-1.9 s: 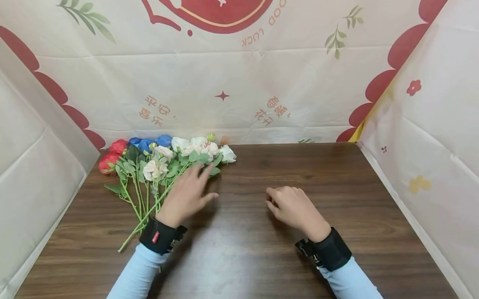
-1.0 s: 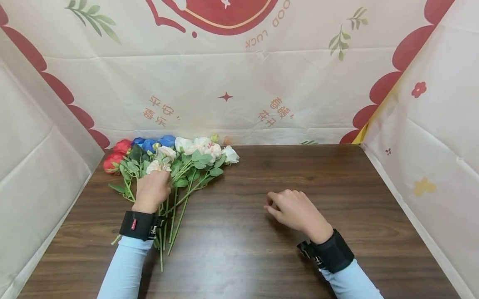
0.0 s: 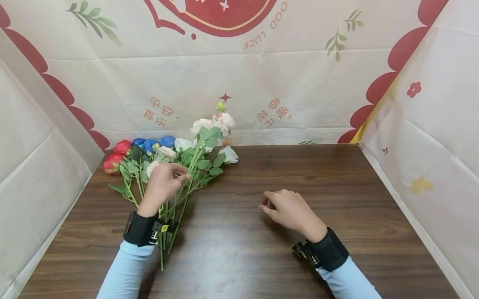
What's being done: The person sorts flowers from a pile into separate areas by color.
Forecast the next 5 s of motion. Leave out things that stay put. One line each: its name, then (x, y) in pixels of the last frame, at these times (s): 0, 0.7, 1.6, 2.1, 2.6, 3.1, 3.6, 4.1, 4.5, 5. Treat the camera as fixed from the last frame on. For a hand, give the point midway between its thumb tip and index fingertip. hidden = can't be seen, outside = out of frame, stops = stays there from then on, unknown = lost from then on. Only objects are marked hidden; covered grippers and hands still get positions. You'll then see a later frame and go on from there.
pale pink rose spray with leaves: (196, 158) (234, 178) (253, 178) (300, 173) (333, 179) (337, 181) stops
left hand: (197, 174) (245, 196) (247, 191) (234, 183) (234, 184) (235, 186) (236, 186) (236, 188) (238, 189) (226, 189)
right hand: (269, 207) (246, 216) (267, 215) (314, 204) (344, 208) (354, 208) (355, 206) (335, 187) (289, 194) (277, 201)

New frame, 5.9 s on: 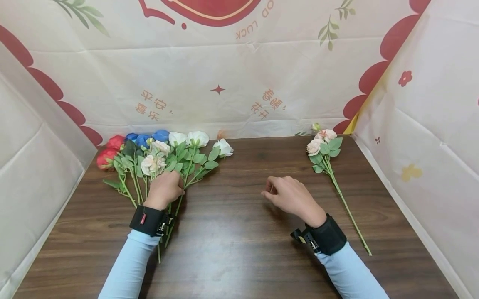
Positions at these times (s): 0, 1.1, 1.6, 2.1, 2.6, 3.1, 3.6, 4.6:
white rose: (200, 170) (189, 158) (191, 155) (218, 167) (234, 171) (237, 171) (255, 167) (280, 174)
left hand: (187, 191) (184, 178) (188, 178) (219, 188) (243, 192) (245, 192) (239, 183) (238, 183)
right hand: (272, 193) (272, 194) (271, 195) (262, 201) (242, 209) (243, 210) (265, 199) (294, 199)

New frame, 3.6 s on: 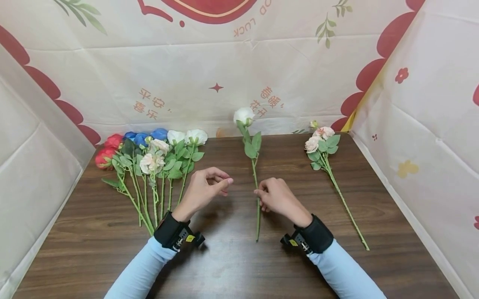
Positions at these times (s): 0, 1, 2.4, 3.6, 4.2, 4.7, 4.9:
white rose: (254, 164) (279, 171) stops
pale pink rose spray: (154, 185) (154, 185) (154, 185) (156, 184) (151, 183) (159, 174) (171, 176)
left hand: (238, 181) (237, 181) (223, 179) (164, 183) (150, 178) (164, 163) (178, 164)
right hand: (264, 196) (292, 196) (272, 188) (266, 196) stops

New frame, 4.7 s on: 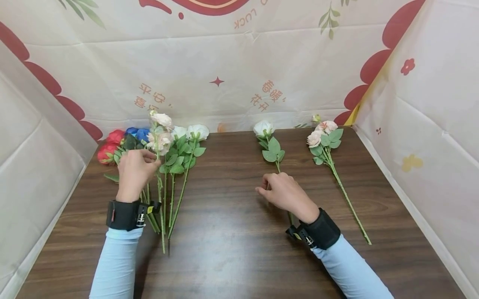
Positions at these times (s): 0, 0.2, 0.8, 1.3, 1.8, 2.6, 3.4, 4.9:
pale pink rose spray: (159, 170) (172, 172) (220, 181) (229, 183) (262, 167) (308, 163) stops
left hand: (165, 159) (179, 160) (227, 171) (236, 171) (234, 170) (234, 173) (234, 173) (191, 180)
right hand: (268, 191) (268, 191) (242, 206) (235, 212) (270, 189) (320, 179) (320, 177) (279, 181)

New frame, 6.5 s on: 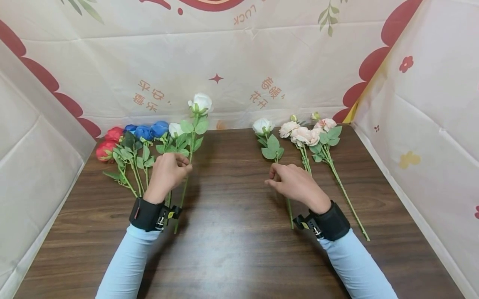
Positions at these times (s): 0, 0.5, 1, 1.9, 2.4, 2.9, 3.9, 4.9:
white rose: (192, 152) (216, 158) (231, 162) (245, 169) (260, 166) stops
white rose: (172, 148) (172, 148) (172, 148) (172, 148) (172, 148) (172, 148) (172, 148) (170, 167)
left hand: (198, 165) (223, 173) (240, 177) (229, 164) (228, 165) (224, 163) (210, 165) (173, 174)
right hand: (275, 181) (259, 190) (243, 203) (257, 200) (270, 195) (275, 192) (270, 184) (261, 190)

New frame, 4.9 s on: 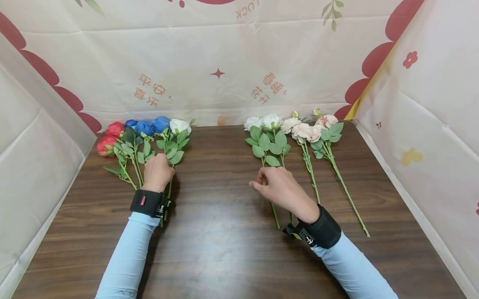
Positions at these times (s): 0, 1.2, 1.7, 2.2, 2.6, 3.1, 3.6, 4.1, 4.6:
white rose: (173, 162) (172, 153) (171, 148) (196, 154) (218, 157) (233, 154) (232, 155) (242, 155) (249, 160)
left hand: (174, 170) (175, 164) (177, 154) (200, 164) (223, 173) (241, 175) (241, 176) (228, 166) (220, 164)
right hand: (262, 186) (265, 183) (267, 181) (265, 181) (254, 189) (240, 198) (242, 199) (249, 192) (255, 184)

